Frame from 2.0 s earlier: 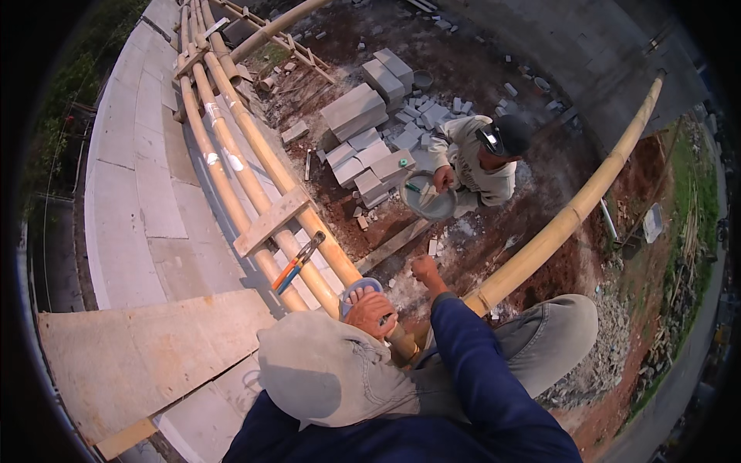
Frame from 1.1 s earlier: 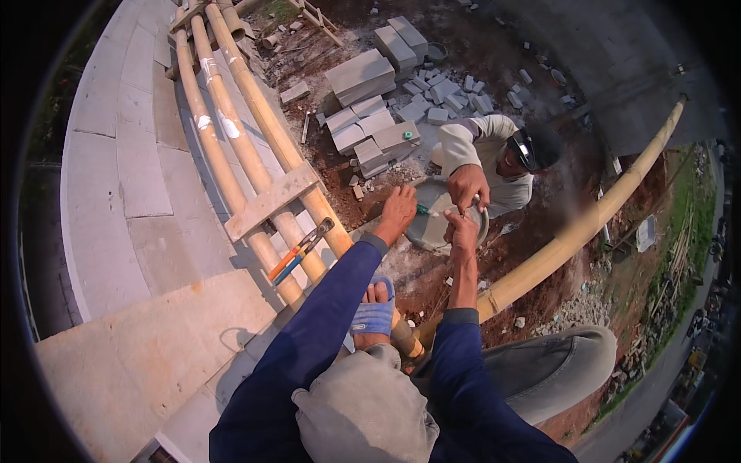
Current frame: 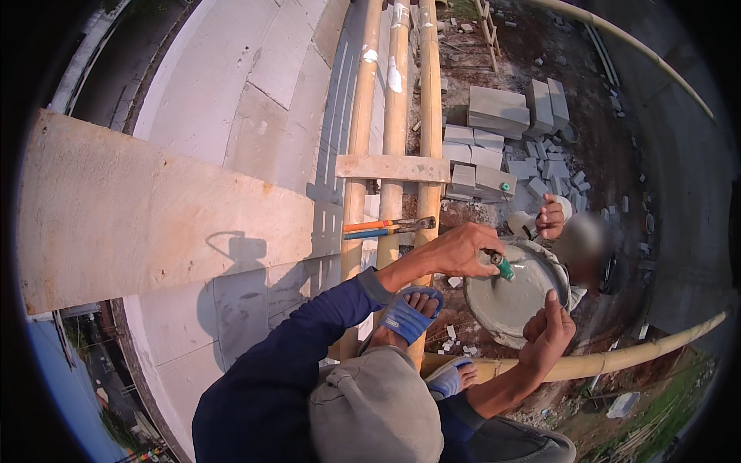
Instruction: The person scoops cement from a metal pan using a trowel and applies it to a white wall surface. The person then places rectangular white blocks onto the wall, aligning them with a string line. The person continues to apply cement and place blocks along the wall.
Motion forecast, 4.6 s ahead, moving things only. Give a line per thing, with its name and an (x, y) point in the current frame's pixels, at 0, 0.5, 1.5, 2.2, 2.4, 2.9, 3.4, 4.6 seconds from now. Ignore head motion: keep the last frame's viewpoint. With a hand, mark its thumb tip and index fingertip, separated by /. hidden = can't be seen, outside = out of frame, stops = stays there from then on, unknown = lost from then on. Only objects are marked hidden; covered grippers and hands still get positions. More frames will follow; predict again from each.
round grey cement bucket: (516, 292) (497, 197) (379, 74) (401, 86) (413, 89) stops
green-handled trowel: (506, 270) (405, 119) (324, 58) (351, 60) (371, 58) (379, 78) (367, 77) (361, 54)
left hand: (494, 274)/(502, 257) (438, 136)/(440, 100) (350, 72)/(341, 62) (358, 57)/(345, 51) (371, 34)/(350, 40) (373, 61)/(348, 67) (369, 56)/(344, 67) (365, 76)/(355, 38)
right hand: (555, 293)/(549, 325) (609, 134)/(616, 200) (412, 13)/(414, 31) (465, 48)/(451, 60) (488, 81)/(495, 82) (512, 133)/(520, 117) (443, 144)/(452, 134) (366, 76)/(369, 42)

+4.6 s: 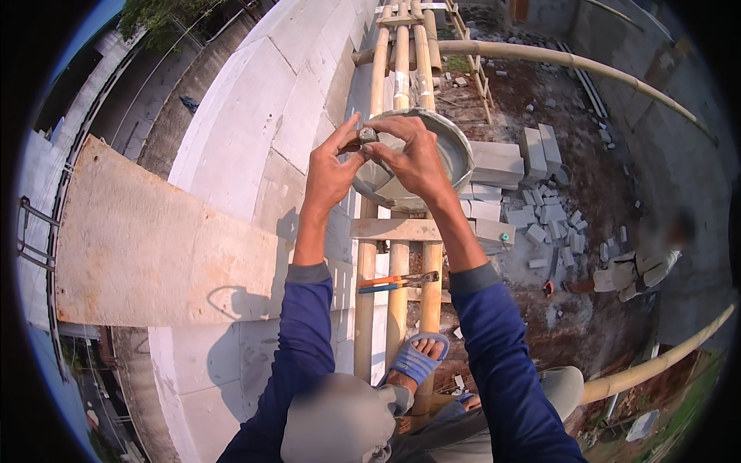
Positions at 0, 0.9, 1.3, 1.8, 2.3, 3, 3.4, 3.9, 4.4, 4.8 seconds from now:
green-handled trowel: (370, 141) (367, 160) (365, 157) (351, 158) (354, 175) (357, 172) (357, 172) (348, 184) (345, 187) (354, 186)
left hand: (370, 149)/(361, 115) (364, 142)/(351, 125) (358, 139)/(342, 127) (342, 153)/(328, 146) (332, 158)/(318, 154) (340, 153)/(325, 153) (336, 156)/(323, 157) (327, 181)/(315, 167) (330, 195)/(317, 179) (333, 192)/(319, 176)
right hand: (372, 150)/(373, 120) (436, 243)/(437, 214) (434, 259)/(436, 231) (364, 212)/(367, 156) (369, 238)/(367, 206) (376, 238)/(377, 197) (368, 219)/(370, 188) (379, 246)/(374, 218) (366, 222)/(346, 185) (406, 250)/(404, 228)

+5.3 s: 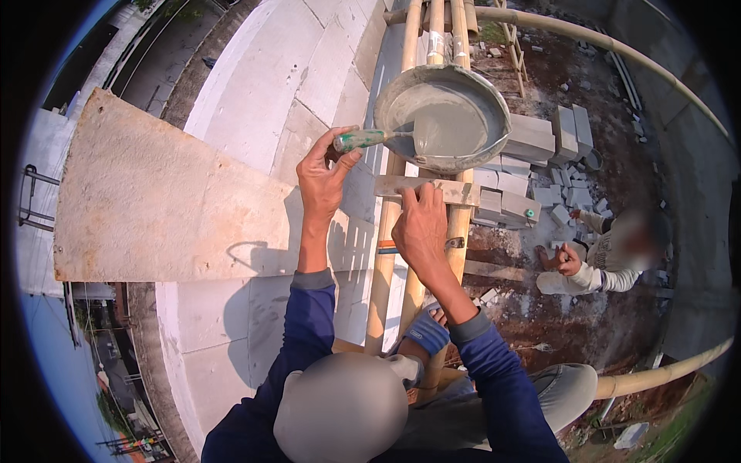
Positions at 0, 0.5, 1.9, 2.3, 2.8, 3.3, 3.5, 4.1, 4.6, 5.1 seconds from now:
green-handled trowel: (391, 137) (379, 135) (388, 139) (395, 134) (378, 130) (378, 111) (387, 116) (359, 161) (385, 101) (441, 92)
left hand: (362, 148)/(350, 126) (372, 149)/(357, 126) (370, 154)/(356, 132) (366, 149)/(352, 130) (342, 126)/(332, 118) (323, 134)/(329, 135) (336, 147)/(343, 147) (334, 207)/(347, 202) (356, 166)/(375, 152) (367, 235)/(371, 227)
right hand: (410, 216)/(404, 175) (413, 163)/(402, 126) (404, 172)/(399, 136) (422, 203)/(433, 179) (434, 216)/(447, 202) (414, 212)/(425, 195) (408, 216)/(418, 200) (370, 218)/(383, 196) (374, 144)/(379, 153) (453, 124)/(467, 133)

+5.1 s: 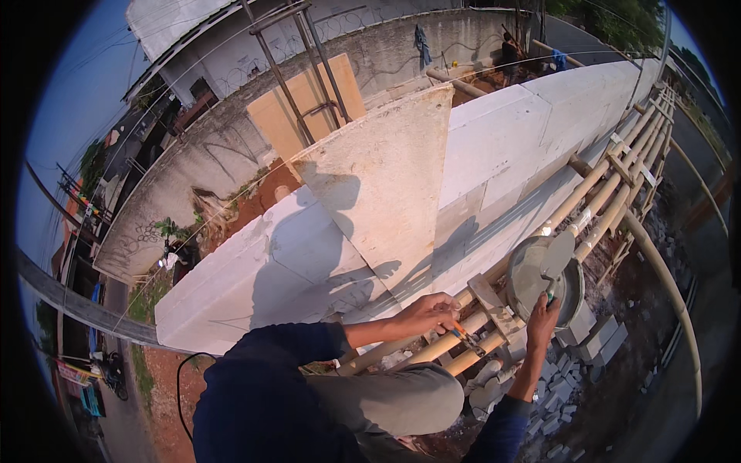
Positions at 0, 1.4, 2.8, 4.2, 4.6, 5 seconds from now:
round grey cement bucket: (544, 281) (544, 281) (534, 299) (519, 293) (462, 286) (398, 309)
green-handled trowel: (555, 269) (555, 275) (531, 273) (337, 343) (237, 381) outside
left hand: (453, 311)/(455, 307) (286, 319)/(280, 274) (523, 306)/(497, 318) (287, 384)/(270, 385) outside outside
right hand: (542, 293)/(543, 302) (555, 298)/(537, 325) (545, 344)/(551, 352) (549, 279)/(539, 283) (484, 261)/(475, 273) (410, 282)/(414, 294)

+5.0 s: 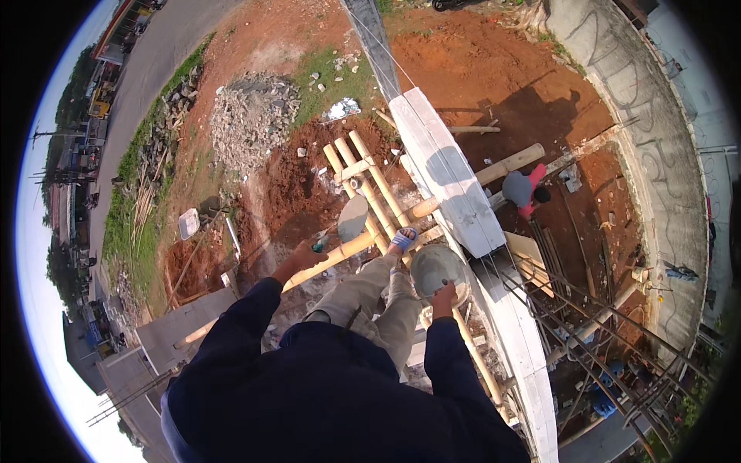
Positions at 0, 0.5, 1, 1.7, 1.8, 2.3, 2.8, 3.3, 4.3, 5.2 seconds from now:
round grey cement bucket: (440, 273) (417, 235) (382, 218) stops
green-handled trowel: (345, 226) (323, 255) (327, 280) (351, 236) (359, 226) (398, 219) (396, 221) (390, 226) (484, 249) (469, 212)
left hand: (331, 256)/(319, 259) (327, 288)/(321, 295) (339, 305)/(335, 313) (345, 256)/(361, 265) (348, 245)/(369, 250) (385, 265)/(372, 262) (394, 288)/(383, 274) (390, 285)/(383, 276) (390, 279)/(384, 270) (390, 282)/(385, 277)
right hand: (453, 279)/(447, 280) (416, 242)/(415, 244) (379, 220)/(379, 223) (384, 244)/(382, 245) (379, 247)/(377, 248) (398, 236)/(405, 235) (394, 235)/(400, 236) (394, 248)/(394, 247) (477, 272)/(487, 273) (461, 236)/(471, 232)

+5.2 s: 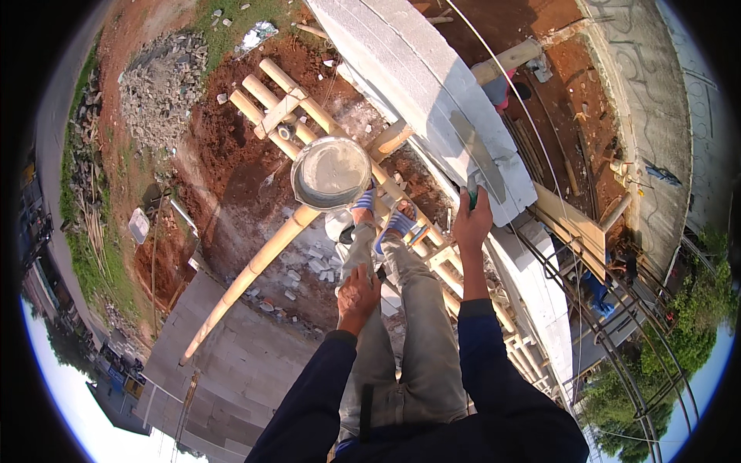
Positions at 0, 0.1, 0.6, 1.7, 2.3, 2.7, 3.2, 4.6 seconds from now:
green-handled trowel: (470, 156) (468, 152) (353, 172) (509, 226) (454, 143) (440, 116) (463, 131) (345, 180)
right hand: (464, 196)/(478, 187) (463, 193)/(476, 186) (359, 187)/(371, 182) (497, 260)/(506, 260) (456, 181)/(468, 174) (439, 153)/(453, 145) (458, 171)/(471, 165) (361, 205)/(368, 203)

